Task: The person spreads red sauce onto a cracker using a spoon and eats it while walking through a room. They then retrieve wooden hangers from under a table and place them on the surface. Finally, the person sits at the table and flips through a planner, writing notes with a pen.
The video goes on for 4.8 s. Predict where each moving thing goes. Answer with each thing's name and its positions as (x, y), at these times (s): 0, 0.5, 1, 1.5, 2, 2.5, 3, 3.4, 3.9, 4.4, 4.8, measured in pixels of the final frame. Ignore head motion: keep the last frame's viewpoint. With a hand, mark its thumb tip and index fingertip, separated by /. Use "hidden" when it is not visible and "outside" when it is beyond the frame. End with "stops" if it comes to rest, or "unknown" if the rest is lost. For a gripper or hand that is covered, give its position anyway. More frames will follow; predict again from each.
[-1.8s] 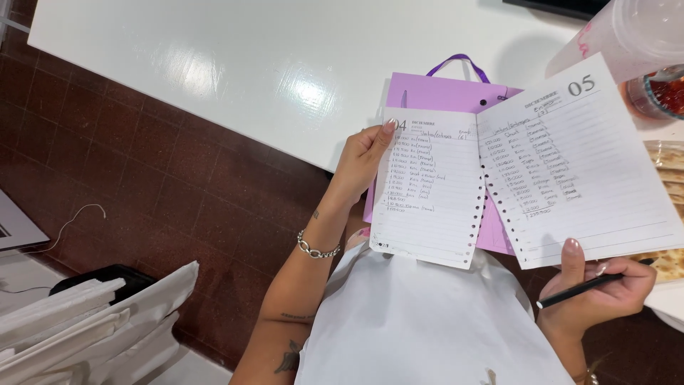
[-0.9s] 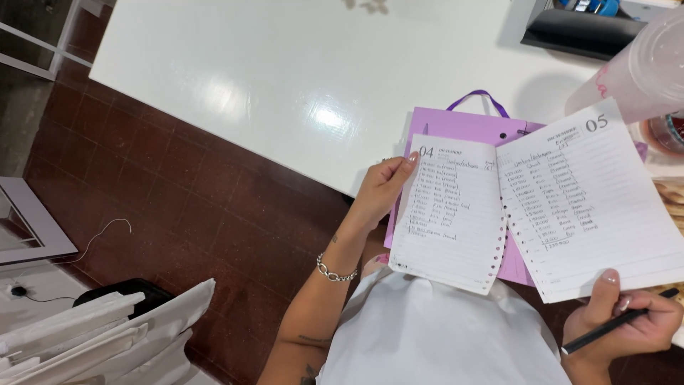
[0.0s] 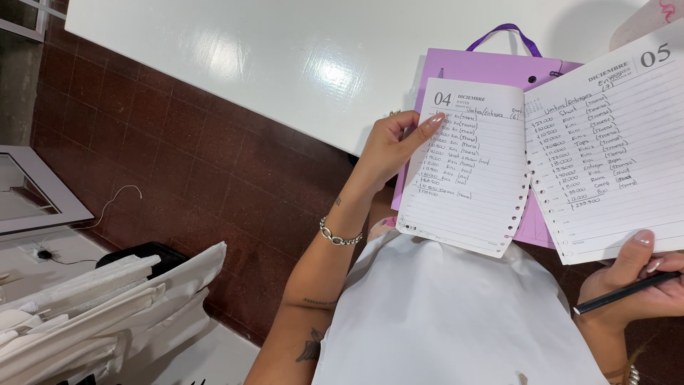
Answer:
black pen: (631, 289) (632, 289) (639, 284) (641, 280) (647, 274) (639, 270) (644, 267) (637, 268) (644, 266) (639, 266) (637, 266)
left hand: (438, 120)/(419, 146) (437, 118)/(417, 146) (430, 112)/(418, 139) (426, 114)/(440, 126) (427, 117)/(436, 138) (427, 116)/(430, 141) (428, 119)/(432, 142) (430, 117)/(432, 142) (428, 118)/(435, 140) (429, 118)/(437, 139) (428, 121)/(439, 136)
right hand: (651, 233)/(648, 272) (648, 234)/(649, 274) (655, 234)/(656, 268) (654, 233)/(655, 268) (653, 227)/(661, 260) (649, 224)/(657, 258) (651, 221)/(659, 255) (647, 224)/(653, 255) (648, 222)/(657, 254) (648, 224)/(653, 255) (645, 223)/(649, 254)

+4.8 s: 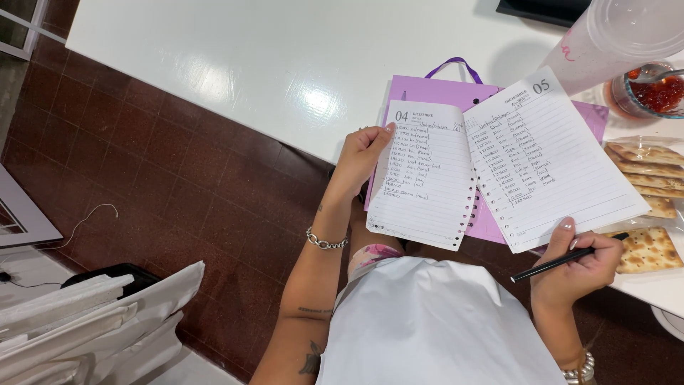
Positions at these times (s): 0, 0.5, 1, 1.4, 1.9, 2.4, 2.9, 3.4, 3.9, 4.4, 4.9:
white handwritten planner pages: (489, 169) (487, 169) (489, 171) (487, 169) (486, 171) (484, 170) (487, 167) (475, 167) (473, 167) (462, 169) (458, 169)
black pen: (569, 257) (569, 259) (572, 259) (574, 259) (579, 262) (581, 257) (577, 258) (571, 279) (587, 223) (584, 219) (561, 247)
left hand: (391, 131)/(401, 144) (393, 128)/(400, 147) (393, 129)/(401, 146) (396, 128)/(398, 149) (400, 130)/(387, 154) (403, 130)/(389, 153) (402, 130)/(401, 148) (395, 125)/(390, 146) (396, 125)/(372, 145) (395, 125)/(368, 144) (385, 116)/(392, 128)
right hand: (572, 219)/(577, 246) (573, 222)/(579, 248) (574, 221)/(581, 247) (577, 220)/(584, 247) (582, 221)/(588, 249) (579, 217)/(588, 244) (575, 221)/(584, 246) (564, 238)/(574, 261) (554, 205)/(596, 210) (529, 215)/(595, 204) (548, 225)/(563, 238)

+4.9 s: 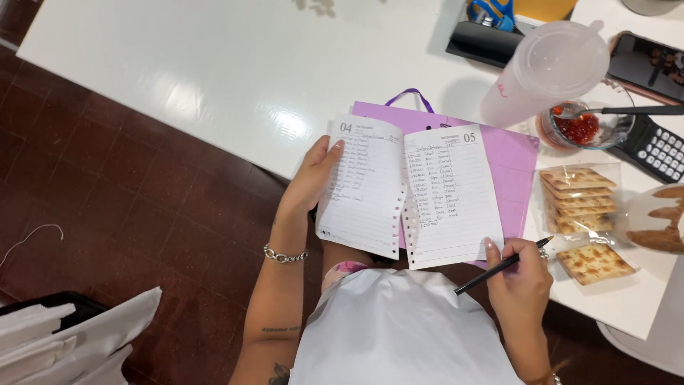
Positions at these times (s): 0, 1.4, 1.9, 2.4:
black pen: (502, 265) (516, 265) (516, 265) (490, 274)
left hand: (342, 142)/(348, 153) (345, 152)/(340, 160) stops
right hand: (490, 245)/(504, 257) (505, 235)/(525, 256) (503, 237)/(527, 252) (463, 243)/(494, 265)

